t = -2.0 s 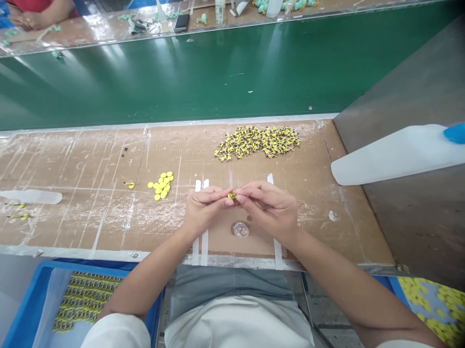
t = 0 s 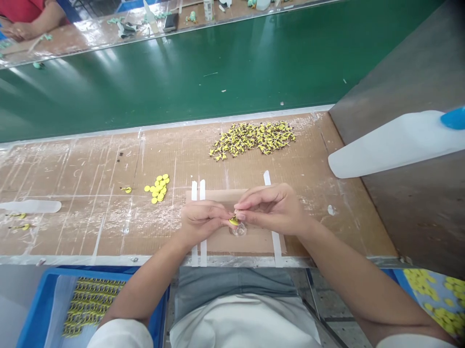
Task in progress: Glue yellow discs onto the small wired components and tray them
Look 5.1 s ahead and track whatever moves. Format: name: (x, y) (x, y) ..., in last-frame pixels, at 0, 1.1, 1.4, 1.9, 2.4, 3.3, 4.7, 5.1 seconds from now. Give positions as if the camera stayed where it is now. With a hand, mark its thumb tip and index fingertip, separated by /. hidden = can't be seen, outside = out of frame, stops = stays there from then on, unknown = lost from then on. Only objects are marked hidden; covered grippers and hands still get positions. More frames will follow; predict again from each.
yellow-and-black component on yellow disc: (234, 220) (235, 221) (237, 225) (236, 228) (240, 215) (242, 179) hidden hidden
yellow-and-black component on yellow disc: (126, 189) (126, 189) (126, 189) (126, 189) (126, 189) hidden (80, 342) (84, 340)
left hand: (232, 223)/(234, 218) (235, 229)/(235, 216) (238, 238)/(236, 218) (235, 237)/(238, 225) (206, 223)/(205, 207) (126, 188)/(114, 184) (77, 339)/(73, 342) (79, 341)/(77, 343)
right hand: (240, 219)/(237, 211) (243, 221)/(237, 212) (249, 228)/(246, 222) (250, 229)/(245, 229) (247, 209)/(246, 203) (245, 176)/(248, 170) unknown

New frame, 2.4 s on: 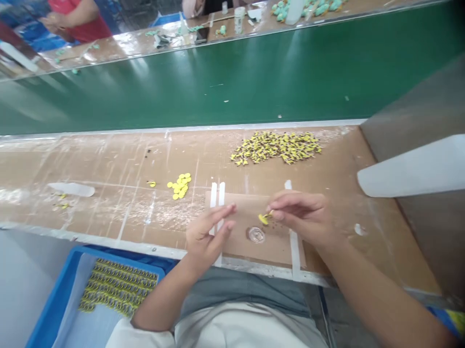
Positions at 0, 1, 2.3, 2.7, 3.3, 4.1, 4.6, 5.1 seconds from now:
yellow-and-black component on yellow disc: (264, 218) (264, 185) hidden hidden (241, 196) (221, 321) outside (211, 321)
yellow-and-black component on yellow disc: (152, 184) hidden (90, 320) (94, 319) hidden hidden hidden hidden
left hand: (228, 222)/(229, 207) (152, 182)/(142, 176) (90, 315)/(86, 318) (91, 317)/(89, 320) (106, 298)/(103, 294) (217, 305)/(206, 313) unknown
right hand: (272, 214)/(271, 207) (268, 182)/(271, 177) unknown

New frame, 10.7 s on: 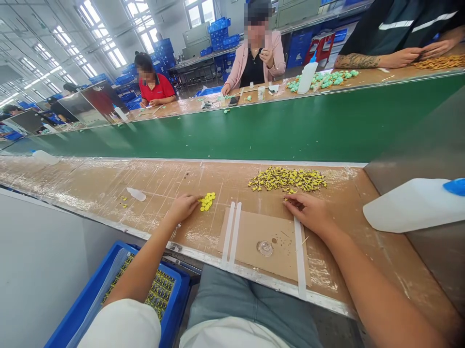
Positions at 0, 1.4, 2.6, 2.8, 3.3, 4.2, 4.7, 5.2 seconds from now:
yellow disc: hidden (217, 200) (235, 227) stops
small yellow-and-black component: hidden (282, 205) (266, 244) (265, 244) (264, 245) (270, 241) (263, 245) (263, 246)
left hand: (199, 203)/(203, 197) (218, 203)/(216, 196) (236, 231)/(235, 222) stops
right hand: (287, 203)/(284, 198) (283, 205)/(285, 197) (273, 243)/(272, 240) (272, 244)/(270, 242) (270, 247)/(266, 244) (278, 244)/(273, 238) (273, 248)/(266, 241) (273, 248)/(266, 241)

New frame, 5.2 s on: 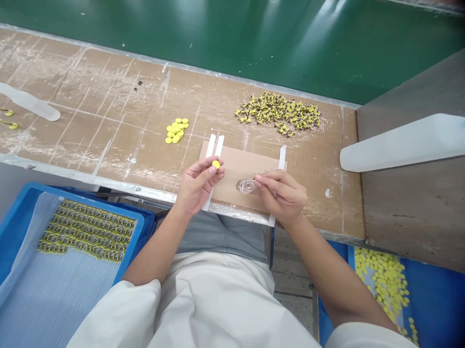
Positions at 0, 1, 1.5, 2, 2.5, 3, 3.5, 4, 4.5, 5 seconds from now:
yellow disc: (216, 164) (257, 138) (261, 146) (261, 148) stops
small yellow-and-black component: (250, 184) (282, 133) (272, 141) (271, 144) (269, 146) (269, 147) (268, 147) stops
left hand: (217, 168)/(216, 158) (259, 137)/(260, 135) (261, 147)/(264, 143) (260, 149)/(265, 146) (261, 149)/(266, 145) (260, 149)/(265, 145) stops
right hand: (258, 185)/(257, 179) (289, 132)/(287, 128) (280, 138)/(276, 137) (278, 145)/(281, 138) (276, 149)/(280, 140) (273, 150)/(279, 140) (272, 151)/(277, 142) (270, 153)/(274, 143) stops

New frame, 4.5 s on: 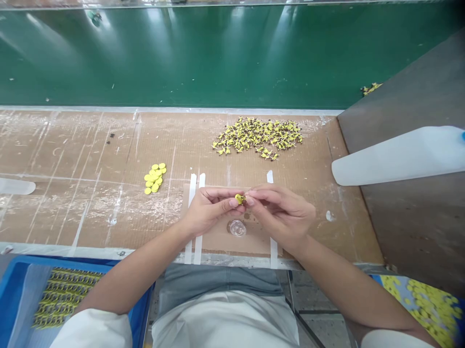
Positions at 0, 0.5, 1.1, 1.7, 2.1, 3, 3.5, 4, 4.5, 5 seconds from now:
yellow disc: (238, 198) (238, 198) (238, 199) (238, 199) (238, 202) (187, 334) (187, 317) (181, 328) outside outside
small yellow-and-black component: (243, 198) (243, 199) (242, 198) (242, 199) (241, 201) (191, 325) (190, 309) (184, 320) (184, 338) (183, 344)
left hand: (240, 202)/(243, 192) (240, 201)/(242, 193) (240, 202)/(241, 193) (240, 203)/(241, 194) (239, 204)/(241, 198) (196, 331)/(184, 308) (195, 305)/(186, 297) (192, 306)/(184, 313) (184, 324)/(179, 342) (190, 329)/(157, 328)
right hand: (249, 202)/(250, 197) (249, 202)/(249, 197) (248, 203)/(247, 198) (247, 200)/(246, 197) (246, 201)/(245, 194) (201, 329)/(187, 345) (189, 322)/(182, 314) (184, 328)/(177, 325) (181, 347)/(173, 336) outside/(170, 347)

